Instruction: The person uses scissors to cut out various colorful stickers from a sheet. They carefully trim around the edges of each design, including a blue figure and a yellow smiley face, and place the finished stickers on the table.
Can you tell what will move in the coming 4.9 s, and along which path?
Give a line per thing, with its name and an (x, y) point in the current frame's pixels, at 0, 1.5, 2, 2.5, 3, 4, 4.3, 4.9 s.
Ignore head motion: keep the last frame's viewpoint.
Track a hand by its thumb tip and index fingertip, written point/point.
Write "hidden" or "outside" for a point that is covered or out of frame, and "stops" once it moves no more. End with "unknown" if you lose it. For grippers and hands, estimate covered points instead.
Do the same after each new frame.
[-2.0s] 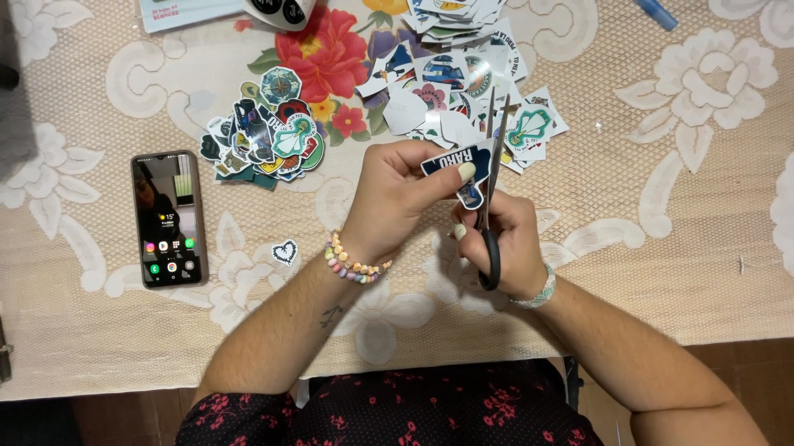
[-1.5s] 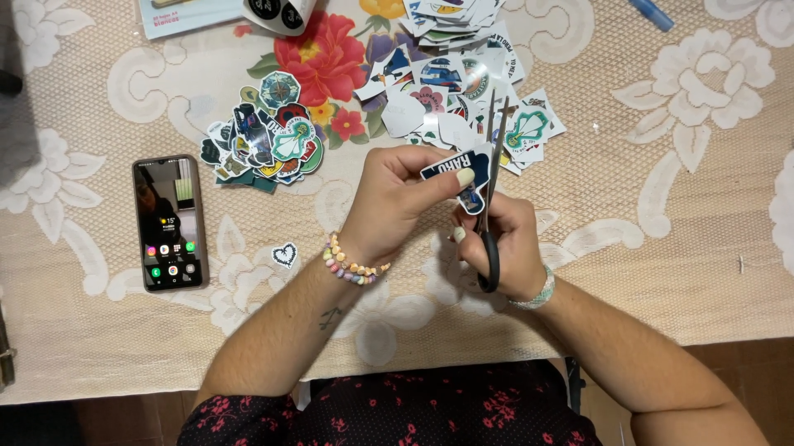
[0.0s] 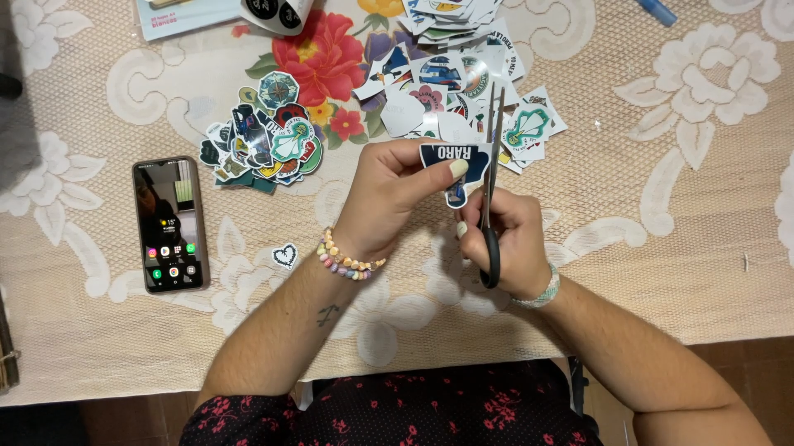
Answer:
dark blue RARO sticker: (454, 168) (458, 165) (453, 150) (449, 148) (453, 153) (461, 166) (458, 161) (446, 146)
left hand: (465, 168)/(465, 161) (471, 173)/(465, 182) (458, 164)/(450, 175) (452, 162)/(446, 165) (457, 169)/(453, 163) (477, 177)/(473, 175) (468, 172)/(465, 170) (450, 157)/(446, 161)

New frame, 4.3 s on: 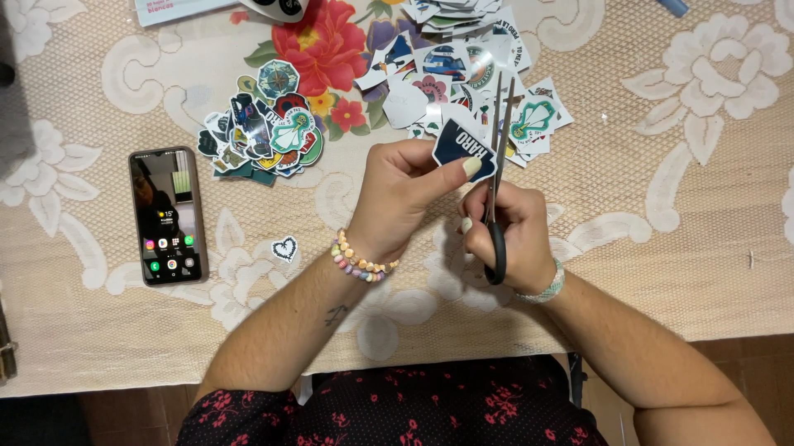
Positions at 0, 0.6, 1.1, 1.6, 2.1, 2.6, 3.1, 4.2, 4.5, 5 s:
black-handled scissors: (494, 186) (484, 189) (482, 189) (488, 192) (487, 191) (485, 189) (484, 187) (542, 185) (635, 186) (529, 254)
dark blue RARO sticker: (462, 154) (450, 138) (449, 138) (458, 154) (457, 155) (455, 153) (455, 153) (464, 163) (428, 167) (262, 137)
left hand: (472, 165)/(469, 163) (454, 149)/(449, 153) (457, 147)/(451, 151) (472, 163)/(463, 165) (471, 165)/(464, 165) (472, 163)/(462, 168) (472, 162)/(462, 166) (475, 175)/(468, 175) (436, 180)/(426, 175) (247, 135)/(255, 121)
right hand: (462, 221)/(474, 225) (455, 229)/(466, 232) (453, 229)/(464, 234) (455, 231)/(468, 234) (457, 228)/(469, 231) (456, 226)/(467, 231) (456, 224)/(465, 232) (482, 222)/(497, 230) (553, 227)/(561, 236) (509, 279)/(511, 290)

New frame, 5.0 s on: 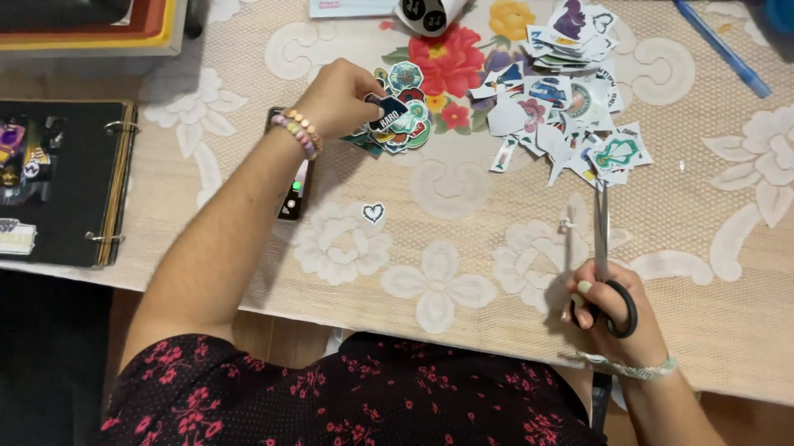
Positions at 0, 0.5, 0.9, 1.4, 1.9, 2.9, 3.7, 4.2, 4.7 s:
black-handled scissors: (602, 263) (583, 252) (631, 262) outside (522, 179) (522, 185) stops
small white paper scrap: (564, 225) (564, 225) (564, 225) (564, 225) (564, 225) (564, 225) (564, 225) (564, 225) (608, 232)
left hand: (381, 110)/(388, 101) (556, 228)/(557, 166) (570, 220)/(576, 186) (681, 186)/(704, 179) (527, 160)/(533, 176) (526, 165)/(527, 184) stops
right hand: (577, 281)/(576, 293) (577, 285)/(581, 291) (635, 298)/(614, 293) (738, 271)/(734, 232) (654, 198)/(658, 182) (689, 199)/(688, 190) (650, 222)/(660, 200) (602, 236)/(610, 212) (621, 238)/(618, 221)

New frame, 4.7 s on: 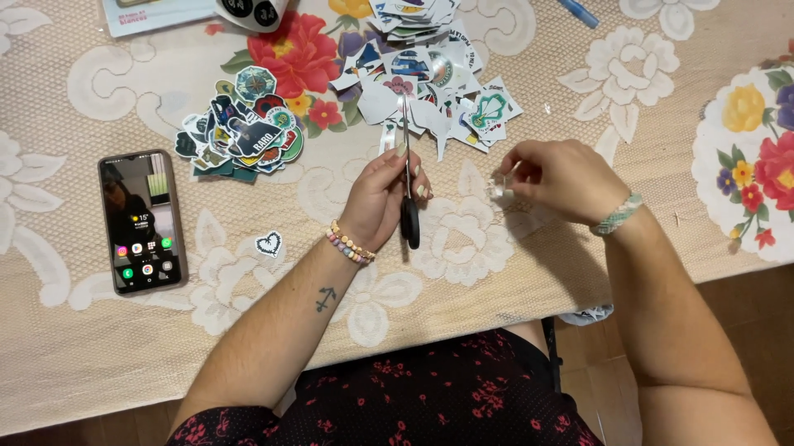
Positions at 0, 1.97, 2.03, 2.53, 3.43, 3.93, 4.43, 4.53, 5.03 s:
black-handled scissors: (408, 173) (401, 177) (401, 178) (404, 177) (406, 185) (450, 99) (435, 138) (445, 134) (450, 129)
yellow Ferrari shield sticker: (377, 104) (377, 104) (377, 104) (377, 104) (377, 104) (375, 105) (371, 108) (380, 124) (410, 155)
left hand: (403, 151)/(414, 173) (398, 153)/(410, 174) (397, 154)/(409, 175) (399, 153)/(412, 175) (400, 154)/(417, 173) (376, 139)/(376, 111) (366, 126)/(365, 109) (377, 139)/(375, 125) (408, 155)/(403, 144)
right hand: (510, 196)/(503, 179) (752, 180)/(742, 170) (616, 195)/(613, 170) (512, 204)/(511, 201) (400, 231)/(401, 172) (438, 160)/(435, 111) (416, 178)/(426, 144) (420, 169)/(434, 141) (419, 166)/(440, 144)

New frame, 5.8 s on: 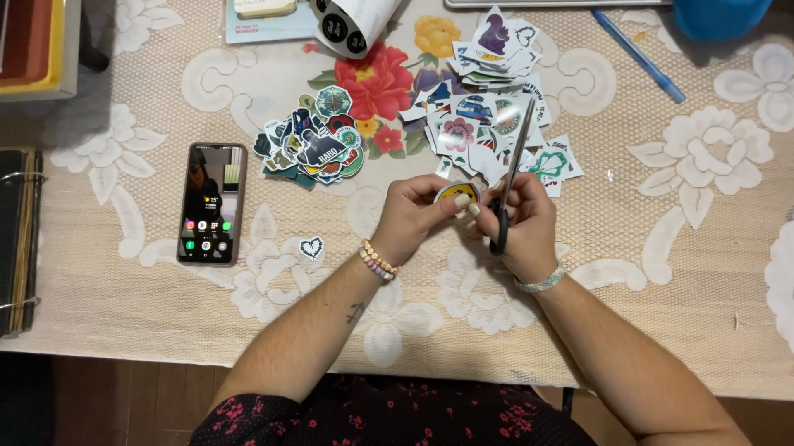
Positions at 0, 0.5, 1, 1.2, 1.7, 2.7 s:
black-handled scissors: (510, 180) (516, 175) (535, 163) (526, 164) (525, 168) (532, 181)
yellow Ferrari shield sticker: (458, 197) (467, 206) (483, 192) (475, 195) (476, 197) (476, 206)
left hand: (471, 200)/(465, 199) (471, 216)/(462, 215) (382, 154)/(388, 148) (200, 146)/(226, 118) (240, 185)/(252, 178) (479, 208)/(478, 204)
right hand: (470, 206)/(495, 188) (481, 208)/(503, 187) (495, 195)/(518, 181) (489, 199)/(511, 183) (489, 197)/(513, 184) (491, 210)/(520, 195)

